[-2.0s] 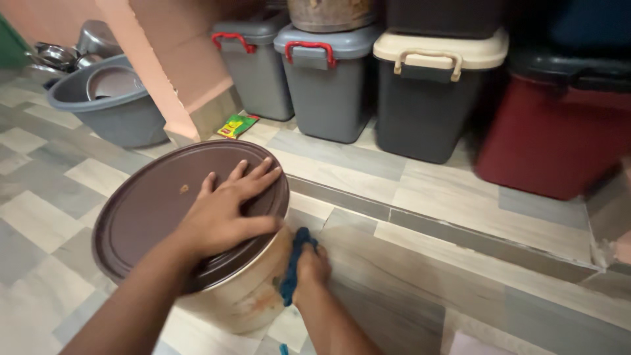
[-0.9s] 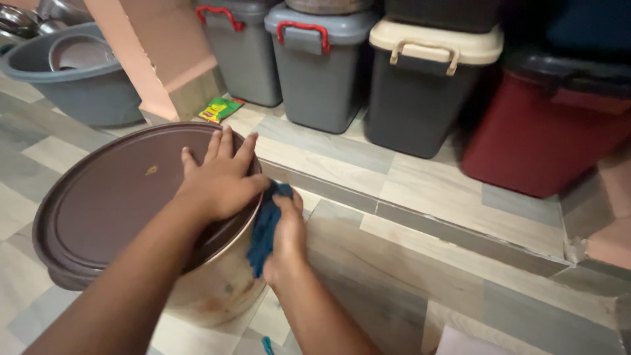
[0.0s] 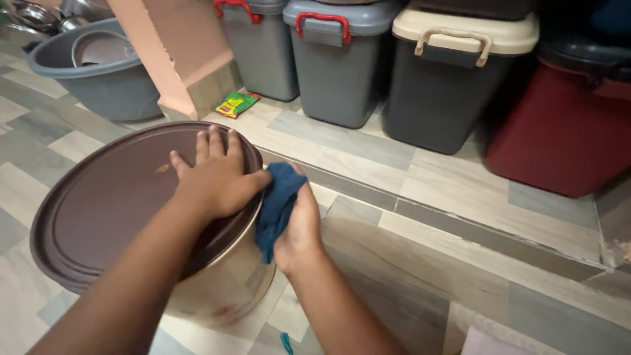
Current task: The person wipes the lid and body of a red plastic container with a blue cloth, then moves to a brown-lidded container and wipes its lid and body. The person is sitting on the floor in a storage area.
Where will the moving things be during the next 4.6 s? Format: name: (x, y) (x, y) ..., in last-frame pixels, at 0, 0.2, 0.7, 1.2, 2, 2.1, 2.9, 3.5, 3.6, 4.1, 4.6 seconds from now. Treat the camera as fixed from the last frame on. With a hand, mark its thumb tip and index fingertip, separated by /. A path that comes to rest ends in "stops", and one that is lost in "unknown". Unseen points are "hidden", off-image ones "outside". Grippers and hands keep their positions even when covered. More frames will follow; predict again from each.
blue cloth: (277, 207) (259, 217) (266, 271) (261, 234) (270, 218) (275, 225) (282, 212) (269, 229) (269, 219) (268, 267) (274, 225)
left hand: (266, 178)/(229, 132) (245, 209)/(243, 143) (261, 194)/(233, 142) (261, 186)/(236, 141) (265, 174)/(225, 125) (260, 196)/(238, 135) (287, 156)/(237, 119) (283, 150)/(236, 116) (283, 145)/(236, 116) (277, 160)/(235, 117) (271, 170)/(243, 124)
right hand: (297, 168)/(275, 164) (281, 197)/(280, 172) (279, 252)/(280, 240) (267, 202)/(278, 188) (272, 200)/(287, 175) (278, 210)/(291, 188) (284, 201)/(289, 172) (288, 192)/(285, 184) (293, 182)/(290, 168) (282, 245)/(289, 242) (285, 204)/(293, 193)

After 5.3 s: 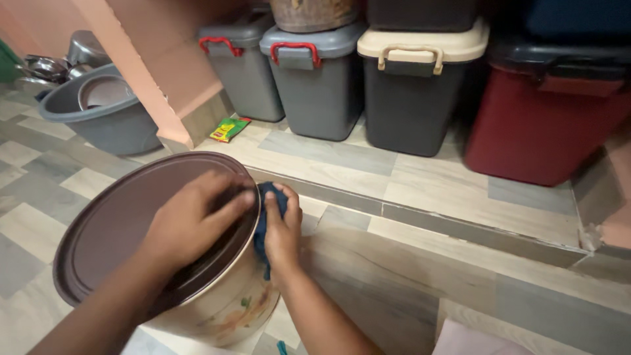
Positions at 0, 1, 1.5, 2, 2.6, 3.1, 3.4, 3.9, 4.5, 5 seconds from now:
cream container with brown lid: (175, 251) (137, 252) (120, 264) (111, 266) (99, 263) (102, 266) (119, 262) (122, 261) (146, 254) (164, 256)
blue cloth: (266, 222) (165, 199) (153, 196) (105, 232) (174, 186) (96, 261) (97, 250) (187, 175) (107, 250) (205, 210)
left hand: (245, 201)/(242, 182) (119, 251)/(102, 214) (90, 254)/(91, 219) (75, 231)/(44, 200) (73, 235)/(41, 208) (61, 244)/(35, 214) (74, 240)/(45, 214) (95, 248)/(51, 222) (70, 237)/(76, 212) (133, 202)/(111, 175)
right hand: (271, 190)/(275, 182) (156, 205)/(160, 158) (146, 208)/(138, 175) (77, 232)/(85, 217) (152, 180)/(158, 155) (97, 290)/(83, 253) (83, 264)/(78, 231) (174, 180)/(176, 156) (100, 272)/(95, 231) (201, 226)/(191, 203)

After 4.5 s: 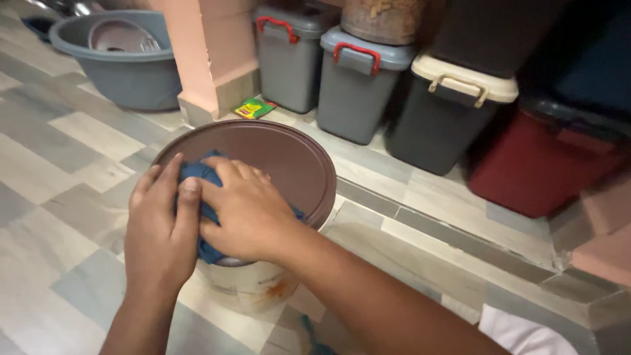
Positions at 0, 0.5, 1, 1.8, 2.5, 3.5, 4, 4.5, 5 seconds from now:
cream container with brown lid: (248, 211) (250, 218) (248, 209) (252, 218) (256, 205) (237, 198) (244, 191) (243, 198) (236, 195)
blue cloth: (205, 202) (300, 181) (220, 131) (263, 193) (259, 165) (248, 172) (237, 134) (222, 186) (244, 129)
left hand: (192, 181)/(182, 158) (243, 159)/(207, 130) (232, 143)/(192, 118) (205, 129)/(196, 130) (210, 126)/(195, 139) (224, 129)/(193, 128) (203, 112)/(179, 109) (198, 113)/(181, 111) (216, 119)/(179, 113)
right hand: (199, 222)/(193, 181) (296, 195)/(285, 172) (213, 151)/(213, 122) (262, 214)/(249, 182) (253, 181)/(252, 151) (246, 198)/(239, 168) (229, 140)/(228, 107) (222, 210)/(208, 180) (241, 137)/(237, 113)

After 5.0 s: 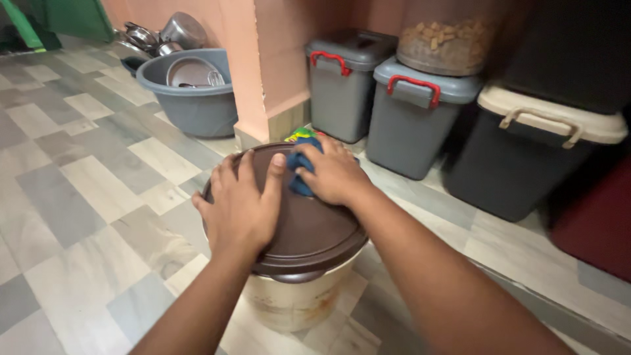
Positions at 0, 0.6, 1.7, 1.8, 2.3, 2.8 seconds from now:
blue cloth: (303, 166) (274, 223) (272, 225) (273, 218) (332, 176) (272, 227)
left hand: (278, 161)/(245, 152) (262, 155)/(242, 149) (250, 151)/(245, 146) (258, 152)/(250, 148) (267, 155)/(253, 154) (257, 151)/(249, 153)
right hand: (299, 174)/(298, 149) (270, 245)/(258, 205) (265, 248)/(256, 215) (272, 237)/(261, 201) (324, 189)/(326, 168) (262, 248)/(259, 215)

